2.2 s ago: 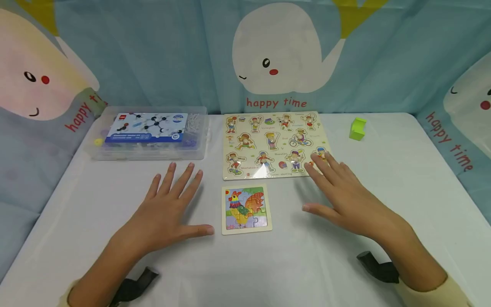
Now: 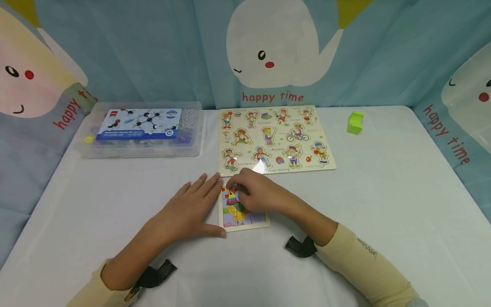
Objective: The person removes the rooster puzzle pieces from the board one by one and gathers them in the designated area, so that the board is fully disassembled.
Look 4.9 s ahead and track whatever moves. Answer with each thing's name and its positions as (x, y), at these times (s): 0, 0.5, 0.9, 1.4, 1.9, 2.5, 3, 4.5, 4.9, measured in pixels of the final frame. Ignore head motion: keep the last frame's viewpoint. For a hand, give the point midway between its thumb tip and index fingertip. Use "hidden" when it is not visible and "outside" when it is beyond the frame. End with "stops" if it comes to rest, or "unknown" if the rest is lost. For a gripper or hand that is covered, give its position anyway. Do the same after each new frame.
rooster head puzzle piece with red sun: (229, 194) (229, 194) (229, 194) (228, 193) (226, 193) (229, 193) (250, 191) (293, 188) (293, 188)
right hand: (228, 194) (223, 195) (223, 195) (224, 189) (218, 190) (223, 188) (246, 185) (291, 180) (288, 179)

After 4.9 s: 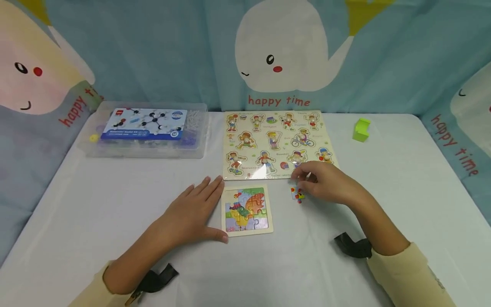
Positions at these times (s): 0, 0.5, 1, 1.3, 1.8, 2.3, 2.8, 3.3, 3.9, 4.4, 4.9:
light blue puzzle piece with red tips: (245, 195) (245, 195) (245, 195) (245, 195) (243, 197) (243, 197) (244, 198) (246, 197) (271, 194) (302, 191) (323, 191)
right hand: (292, 185) (254, 187) (235, 194) (234, 194) (234, 195) (237, 197) (237, 200) (241, 198) (268, 193) (301, 189) (322, 189)

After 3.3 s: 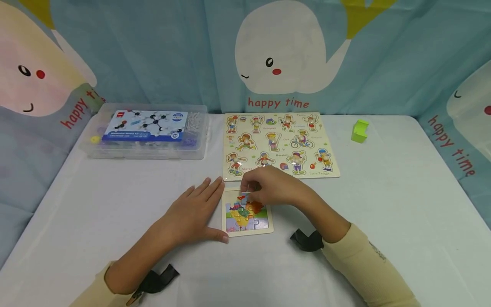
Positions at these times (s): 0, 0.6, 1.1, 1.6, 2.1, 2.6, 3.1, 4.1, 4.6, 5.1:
light blue puzzle piece with red tips: (246, 197) (271, 194) (301, 191) (322, 191) (325, 192) stops
right hand: (241, 199) (268, 193) (301, 189) (321, 189) (322, 189) (321, 191) (317, 189) (250, 205) stops

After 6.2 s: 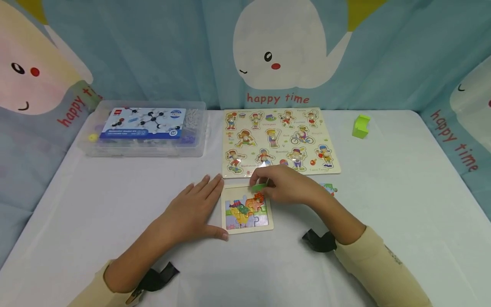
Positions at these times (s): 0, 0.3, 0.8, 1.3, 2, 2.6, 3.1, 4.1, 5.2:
green and orange tail puzzle piece: (259, 192) (269, 190) (299, 187) (335, 186) (358, 186) (356, 186) hidden hidden hidden
right hand: (252, 191) (264, 190) (295, 186) (331, 185) (355, 184) (355, 184) (332, 194) (329, 193) (328, 191)

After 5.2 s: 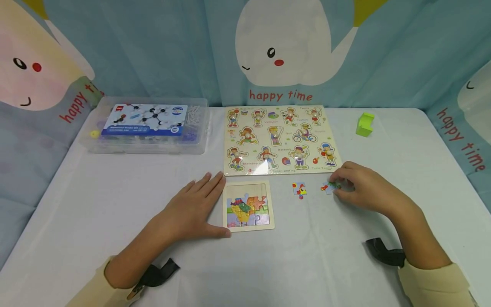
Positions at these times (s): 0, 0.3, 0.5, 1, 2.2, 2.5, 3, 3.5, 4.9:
right hand: (331, 190) (331, 190) (329, 190) (288, 190) (237, 201) (236, 202) (233, 209) stops

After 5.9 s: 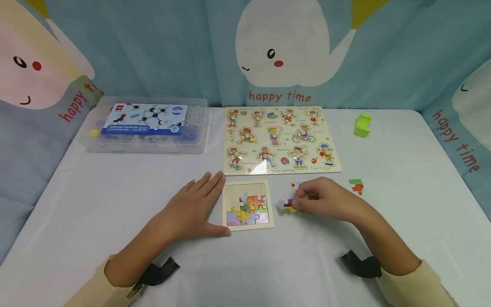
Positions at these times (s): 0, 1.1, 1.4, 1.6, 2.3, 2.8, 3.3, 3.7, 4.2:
purple and green rooster neck puzzle piece: (287, 206) (303, 214) (303, 214) (305, 212) hidden hidden hidden hidden hidden
right hand: (292, 209) (307, 215) (304, 217) (305, 216) (262, 205) (250, 201) (249, 201) (245, 202) (243, 208)

